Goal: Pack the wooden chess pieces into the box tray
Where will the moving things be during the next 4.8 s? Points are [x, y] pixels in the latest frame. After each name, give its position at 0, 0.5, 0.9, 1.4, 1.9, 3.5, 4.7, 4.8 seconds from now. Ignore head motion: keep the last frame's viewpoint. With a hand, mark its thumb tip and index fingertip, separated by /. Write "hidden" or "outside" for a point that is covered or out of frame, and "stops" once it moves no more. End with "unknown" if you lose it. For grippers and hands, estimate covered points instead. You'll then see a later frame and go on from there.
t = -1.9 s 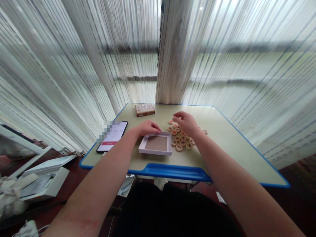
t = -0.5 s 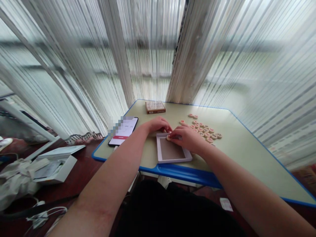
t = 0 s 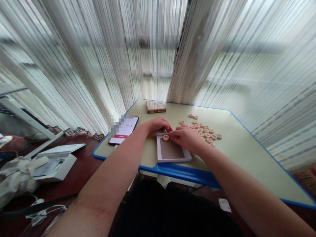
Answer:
left hand: [168, 128]/[172, 131] [167, 127]/[172, 129] [167, 125]/[171, 127] [166, 122]/[170, 123] [165, 122]/[169, 123] unknown
right hand: [171, 138]/[167, 137] [167, 140]/[164, 139] [166, 140]/[161, 138] [190, 119]/[187, 118] [184, 124]/[182, 122] [242, 155]/[239, 152] [241, 154]/[243, 149] [241, 154]/[243, 149]

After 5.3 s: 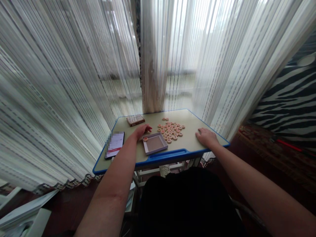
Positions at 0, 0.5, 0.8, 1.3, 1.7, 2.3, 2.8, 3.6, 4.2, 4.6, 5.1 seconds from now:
right hand: [197, 132]/[198, 129] [197, 132]/[198, 130] [197, 132]/[197, 130] [195, 131]/[195, 128] [195, 130]/[195, 128] [195, 130]/[195, 129] [195, 133]/[196, 134] [189, 129]/[193, 126] [192, 134]/[191, 129] [191, 131]/[190, 128] [193, 130]/[190, 126]

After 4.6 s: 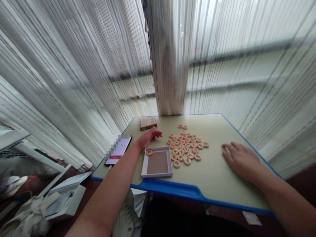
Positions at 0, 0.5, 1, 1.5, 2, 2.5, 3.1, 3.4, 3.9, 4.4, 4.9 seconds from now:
white cardboard box tray: [157, 162] [157, 162] [157, 162] [157, 162] [157, 162] [163, 169] [160, 170] [163, 168] [164, 166] [166, 165] [166, 165]
round wooden chess piece: [149, 152] [149, 152] [149, 152] [149, 152] [149, 152] [149, 152] [151, 154] [152, 154] [154, 156] [158, 155] [163, 155]
round wooden chess piece: hidden hidden hidden hidden hidden hidden hidden hidden [174, 147] [169, 160] [174, 160]
left hand: [154, 127]/[162, 134] [159, 130]/[164, 133] [159, 127]/[161, 134] [166, 143]/[167, 143] [165, 151]/[165, 151] [158, 153]/[156, 150] [158, 155]/[156, 152] [158, 154]/[153, 153] [156, 155]/[153, 150] [155, 157]/[158, 157] [162, 155]/[159, 153]
right hand: [222, 153]/[222, 147] [227, 152]/[222, 143] [209, 142]/[209, 140] [184, 140]/[184, 141] [190, 136]/[187, 136] [175, 148]/[175, 147] [180, 144]/[179, 144] [179, 145]/[179, 144] [174, 149]/[174, 148] [169, 161]/[169, 160] [174, 160]/[175, 158]

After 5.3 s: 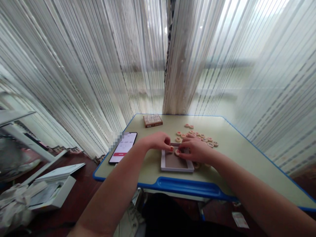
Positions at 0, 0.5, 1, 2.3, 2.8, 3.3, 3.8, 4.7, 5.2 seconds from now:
round wooden chess piece: [171, 149] [176, 146] [176, 145] hidden hidden hidden hidden hidden hidden
round wooden chess piece: [177, 153] [177, 152] [177, 152] [177, 151] [177, 150] [164, 147] stops
left hand: [172, 151]/[168, 150] [176, 147]/[172, 146] [177, 146]/[174, 144] [173, 135]/[171, 139] [171, 130]/[171, 138] [170, 128]/[170, 136] stops
right hand: [178, 153]/[180, 152] [179, 153]/[179, 151] [179, 153]/[178, 151] [178, 154]/[175, 151] [177, 153]/[177, 150] [165, 149]/[167, 148] [165, 147]/[166, 147] [167, 147]/[168, 145] [165, 148]/[166, 145]

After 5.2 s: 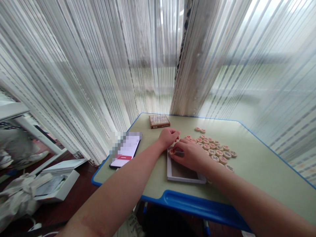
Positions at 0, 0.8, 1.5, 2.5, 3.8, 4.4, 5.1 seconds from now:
right hand: [172, 154]/[174, 151] [173, 153]/[175, 155] [174, 153]/[174, 154] [172, 152]/[171, 150] [201, 138]/[199, 137] [201, 137]/[200, 138] [198, 139]/[196, 139]

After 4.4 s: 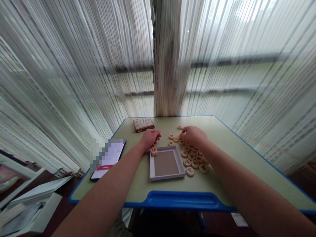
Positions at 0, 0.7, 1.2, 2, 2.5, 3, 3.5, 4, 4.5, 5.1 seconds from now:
round wooden chess piece: hidden hidden [178, 138] [170, 144] [162, 157] [157, 154] stops
left hand: [160, 131]/[160, 137] [164, 133]/[163, 141] [167, 147]/[169, 146] [168, 143]/[168, 142] [168, 139]/[168, 140] [167, 138]/[167, 140] [165, 129]/[167, 140] [162, 127]/[167, 140] [162, 127]/[167, 140] [166, 130]/[166, 140]
right hand: [182, 134]/[182, 135] [180, 137]/[179, 136] [178, 137]/[177, 135] [169, 145]/[169, 143] [165, 158]/[164, 154] [162, 154]/[160, 153] [162, 152]/[161, 152] [157, 156]/[160, 153] [158, 153]/[160, 151] [162, 150]/[158, 148]

